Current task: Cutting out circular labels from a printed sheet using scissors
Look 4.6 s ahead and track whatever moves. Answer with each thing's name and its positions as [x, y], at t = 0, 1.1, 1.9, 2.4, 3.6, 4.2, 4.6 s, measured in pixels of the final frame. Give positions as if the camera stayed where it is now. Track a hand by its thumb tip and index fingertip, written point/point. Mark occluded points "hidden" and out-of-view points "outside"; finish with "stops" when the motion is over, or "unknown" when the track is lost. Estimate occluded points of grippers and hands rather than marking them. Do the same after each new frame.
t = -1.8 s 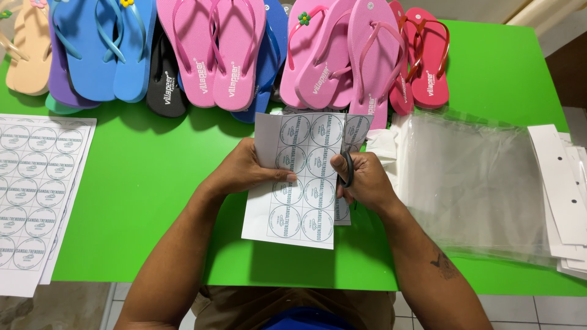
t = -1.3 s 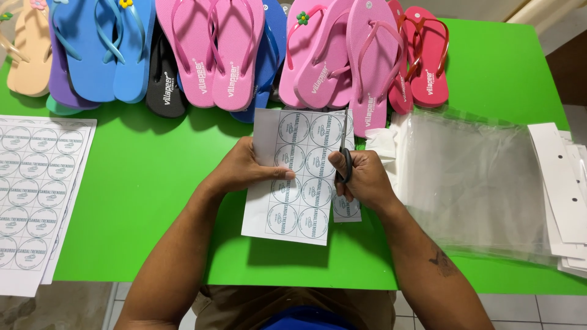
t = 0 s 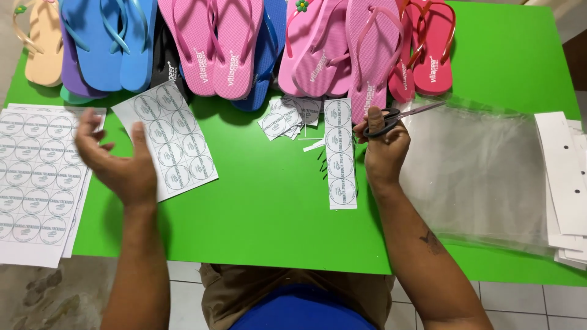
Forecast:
black-handled scissors: [394, 117] [389, 116] [403, 122] [388, 131] [346, 131] [326, 150] [324, 150]
narrow strip of circular labels: [340, 154] [343, 144] [330, 136] [299, 134] [269, 124] [277, 120] [269, 120]
left hand: [137, 123]/[95, 116] [335, 116]/[321, 114] [291, 116]/[315, 130] [312, 126]/[313, 154] [308, 114]/[309, 132] [316, 112]/[321, 119] [307, 114]/[318, 121]
right hand: [374, 108]/[364, 122] [354, 117]/[378, 111] [360, 113]/[387, 105] [347, 121]/[375, 114] [334, 134]/[327, 151] [317, 148]/[318, 175] [316, 151]/[317, 175]

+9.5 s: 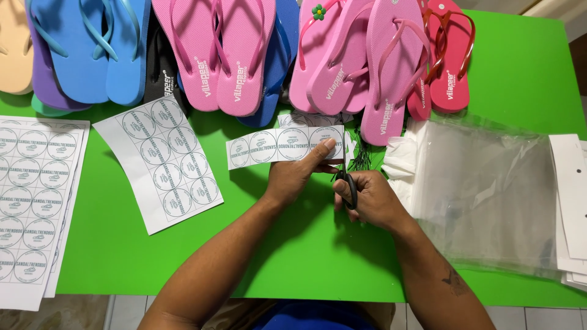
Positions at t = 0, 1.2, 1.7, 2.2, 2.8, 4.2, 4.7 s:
black-handled scissors: [346, 173] [346, 173] [350, 175] [350, 176] [359, 164] [339, 181] [343, 179]
narrow strip of circular labels: [285, 146] [286, 145] [289, 148] [290, 148] [288, 148] [291, 133] [305, 140]
left hand: [335, 143]/[333, 142] [336, 142]/[333, 141] [331, 150]/[328, 149] [330, 150]/[327, 149] [338, 146]/[338, 147] [321, 132]/[324, 139] [333, 146]/[333, 148]
right hand: [331, 180]/[336, 204] [330, 179]/[334, 204] [336, 176]/[339, 201] [335, 175]/[338, 202] [344, 164]/[341, 193] [337, 187]/[330, 209] [333, 181]/[330, 203]

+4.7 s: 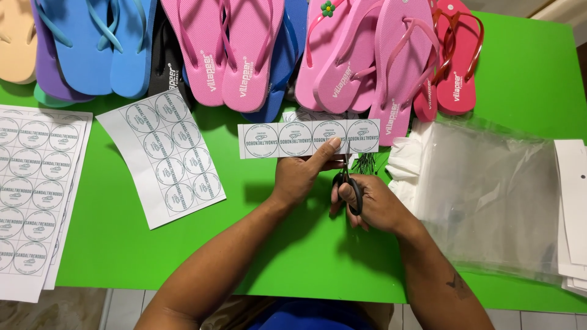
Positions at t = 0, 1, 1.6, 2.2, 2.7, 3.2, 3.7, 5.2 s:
left hand: [338, 145]/[337, 147] [337, 146]/[335, 147] [336, 143]/[335, 142] [337, 142]/[336, 142] [338, 141]/[337, 140] [334, 144]/[332, 144] [339, 143]/[337, 150] [354, 142]/[340, 148]

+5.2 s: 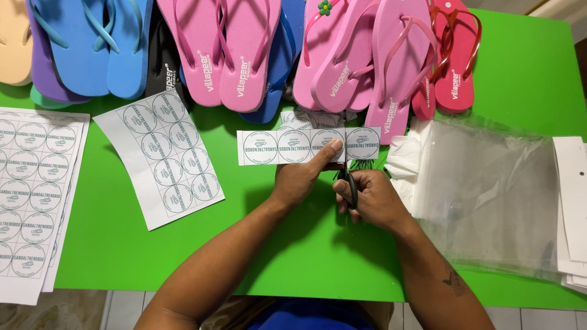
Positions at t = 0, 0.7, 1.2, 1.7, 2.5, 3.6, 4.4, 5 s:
black-handled scissors: [347, 174] [347, 174] [347, 174] [351, 176] [350, 176] [359, 167] [390, 158] [400, 156]
narrow strip of circular labels: [308, 147] [308, 147] [308, 146] [310, 148] [298, 148] [246, 130] [324, 144] [330, 141]
single square-cut label: hidden hidden hidden [368, 149] [366, 149] [296, 120] [286, 112] [286, 112]
left hand: [352, 141]/[339, 147] [350, 144]/[340, 142] [349, 143]/[339, 140] [347, 148]/[332, 143] [347, 144]/[332, 136] [290, 116]/[284, 121] [364, 170]/[355, 161] [338, 145]/[335, 151]
right hand: [331, 180]/[338, 201] [331, 180]/[339, 201] [331, 180]/[339, 201] [335, 178]/[342, 201] [332, 177]/[341, 201] [344, 172]/[344, 193] [360, 156]/[384, 145] [373, 147]/[399, 137]

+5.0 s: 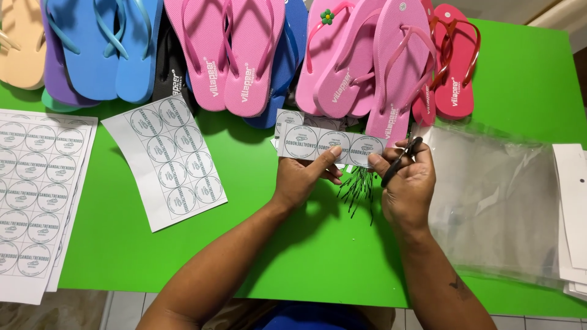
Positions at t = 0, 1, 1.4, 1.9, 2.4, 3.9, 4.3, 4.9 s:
black-handled scissors: [400, 161] [342, 185] stops
narrow strip of circular labels: [331, 147] [314, 132] [323, 138] [326, 140] [326, 140] [322, 138] [318, 139] [323, 144]
left hand: [339, 150]/[337, 156] [333, 136]/[330, 138] [336, 146]/[334, 141] [338, 146]/[335, 143] [339, 148]/[336, 143] [337, 145]/[333, 142] [333, 140]/[330, 142] [341, 142]/[337, 147]
right hand: [373, 152]/[400, 143] [334, 188]/[329, 212] [333, 186]/[330, 210] stops

